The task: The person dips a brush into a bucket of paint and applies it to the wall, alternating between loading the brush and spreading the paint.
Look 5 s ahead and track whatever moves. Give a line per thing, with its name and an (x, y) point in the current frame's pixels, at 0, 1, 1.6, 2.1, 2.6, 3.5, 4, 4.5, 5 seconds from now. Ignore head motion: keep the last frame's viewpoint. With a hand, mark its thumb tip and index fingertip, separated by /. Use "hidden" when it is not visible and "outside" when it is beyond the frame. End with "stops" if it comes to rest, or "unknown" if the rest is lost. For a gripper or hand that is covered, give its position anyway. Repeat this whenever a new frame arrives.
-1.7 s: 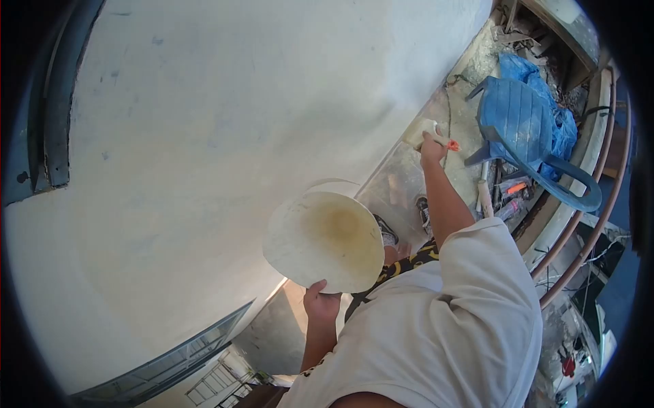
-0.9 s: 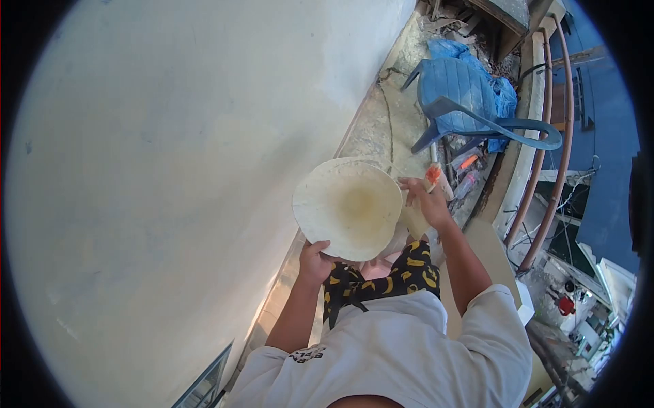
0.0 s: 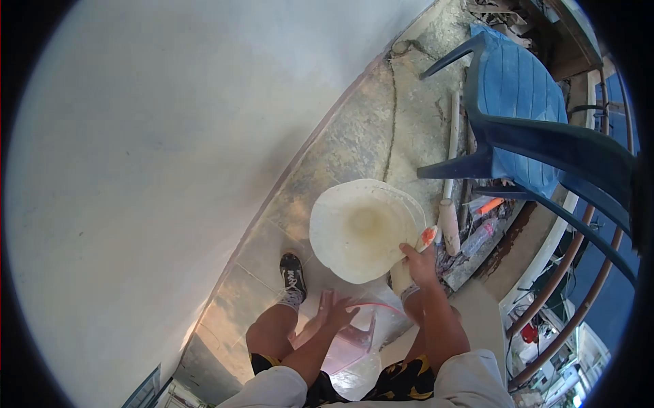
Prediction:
white plastic paint bucket: (366, 230) (357, 173) (363, 184) (346, 265) (330, 302) (387, 238) (378, 257) (353, 274) (349, 275)
wide paintbrush with orange handle tip: (412, 261) (406, 202) (427, 204) (418, 266) (413, 300) (503, 289) (454, 306) (418, 268) (396, 238)
small pink plastic stool: (342, 342) (354, 322) (359, 298) (351, 308) stops
left hand: (357, 310)/(349, 296) (367, 322)/(369, 302) (375, 275)/(375, 266) (302, 297)/(324, 257) (291, 328)/(303, 293) (324, 257)/(342, 225) (323, 270)/(329, 225) (320, 278)/(314, 244) unknown
right hand: (403, 243)/(403, 243) (395, 186)/(394, 191) (413, 188)/(414, 190) (403, 259)/(400, 252) (394, 297)/(397, 283) (523, 304)/(511, 279) (455, 319)/(476, 295) (408, 277)/(431, 255) (388, 245)/(412, 243)

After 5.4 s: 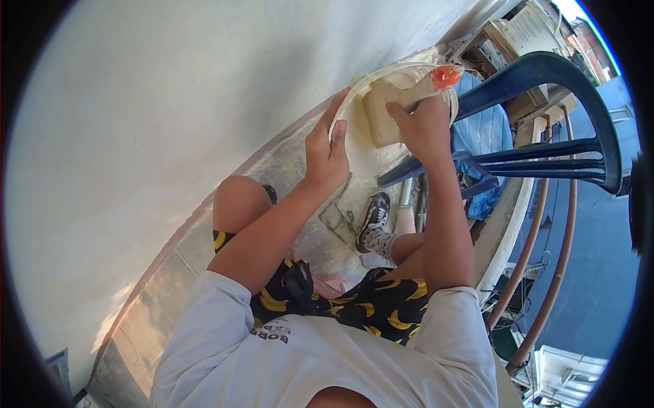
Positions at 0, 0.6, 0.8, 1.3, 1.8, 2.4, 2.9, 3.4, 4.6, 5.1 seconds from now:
white plastic paint bucket: (370, 120) (367, 130) (356, 127) (305, 164) (297, 168) (309, 175) (314, 190) (300, 197) (280, 188) (279, 189)
wide paintbrush with orange handle tip: (399, 104) (388, 116) (382, 118) (352, 150) (353, 144) outside outside outside (367, 21) (379, 22)
left hand: (344, 118)/(340, 93) (335, 124)/(334, 101) (318, 128)/(316, 104) (271, 164)/(268, 143) (259, 177)/(258, 162) (266, 185)/(264, 174) (274, 196)/(272, 188) (259, 208)/(259, 198) (248, 203)/(245, 196) (249, 201)/(242, 195)
right hand: (391, 108)/(407, 120) (379, 120)/(399, 122) (373, 125)/(393, 127) (347, 151)/(355, 143) (363, 144)/(368, 120) (403, 2)/(415, 0) outside outside (376, 23)/(388, 19) (384, 20)/(394, 17)

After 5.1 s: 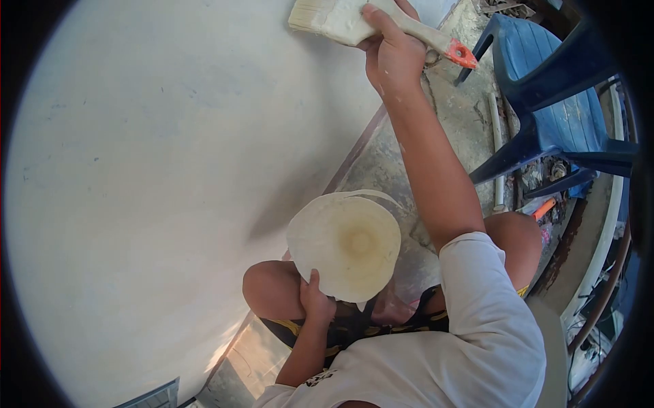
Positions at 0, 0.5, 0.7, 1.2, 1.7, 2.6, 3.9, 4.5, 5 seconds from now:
white plastic paint bucket: (345, 246) (341, 246) (341, 245) (341, 245) (344, 242) (351, 233) (279, 325) (287, 324) (311, 288)
wide paintbrush with orange handle tip: (363, 18) (385, 80) (385, 63) (394, 81) (400, 72) (383, 83) (322, 334) (296, 291) (322, 277)
left hand: (315, 270)/(311, 259) (314, 271)/(310, 260) (315, 269)/(310, 258) (313, 268)/(309, 259) (316, 265)/(312, 256) (319, 262)/(314, 251) (246, 338)/(233, 300) (260, 337)/(247, 300) (281, 299)/(269, 274)
right hand: (365, 15)/outside (383, 79)/(393, 66) (389, 68)/(399, 54) (392, 85)/(403, 72) (399, 76)/(408, 64) (376, 78)/(387, 61) (314, 338)/(293, 311) (288, 299)/(276, 264) (312, 286)/(306, 250)

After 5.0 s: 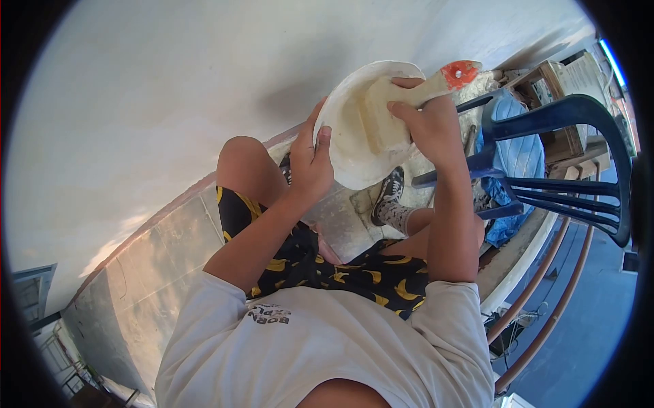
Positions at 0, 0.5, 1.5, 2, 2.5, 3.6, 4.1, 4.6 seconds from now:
white plastic paint bucket: (364, 124) (354, 155) (349, 141) (348, 162) (348, 159) (347, 155) stops
wide paintbrush with orange handle tip: (399, 108) (390, 161) (421, 122) (415, 96) (413, 88) (420, 88) (411, 91) (407, 96)
left hand: (326, 125)/(324, 101) (321, 149)/(324, 142) (316, 145)/(315, 137) (316, 157)/(313, 154) (321, 152)/(318, 150) (321, 148)/(317, 148) stops
right hand: (394, 107)/(396, 89) (385, 163)/(392, 143) (434, 128)/(436, 116) (419, 93)/(426, 94) (416, 87)/(424, 87) (423, 87)/(430, 89) (413, 89)/(420, 91) (410, 94)/(417, 97)

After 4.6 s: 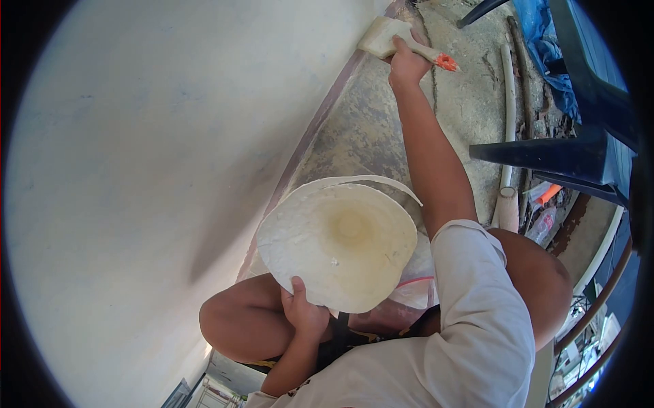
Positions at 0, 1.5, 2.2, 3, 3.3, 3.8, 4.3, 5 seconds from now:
wide paintbrush with orange handle tip: (394, 41) (383, 54) (403, 32) (415, 13) (414, 24) (421, 26) (404, 32) (402, 28)
right hand: (396, 36)/(411, 30) (384, 50)/(399, 40) (402, 27)/(416, 20) (416, 10)/(428, 4) (413, 18)/(425, 12) (422, 19)/(434, 14) (403, 28)/(416, 21) (399, 25)/(413, 16)

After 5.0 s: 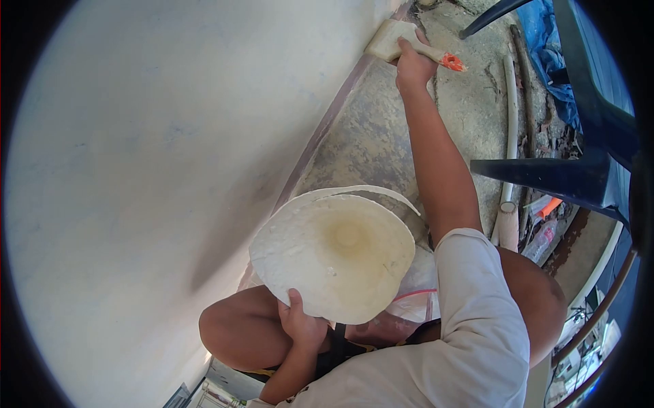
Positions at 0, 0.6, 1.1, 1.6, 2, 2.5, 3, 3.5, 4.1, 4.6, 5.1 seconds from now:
wide paintbrush with orange handle tip: (403, 43) (418, 37) (418, 36) (425, 35) (416, 22) (419, 26) (421, 28) (424, 26) outside outside outside
right hand: (400, 39)/(414, 30) (419, 31)/(433, 25) (417, 31)/(431, 24) (425, 30)/(439, 25) (414, 16)/(428, 11) (417, 20)/(431, 15) (420, 23)/(434, 18) (425, 20)/(440, 15) outside outside outside

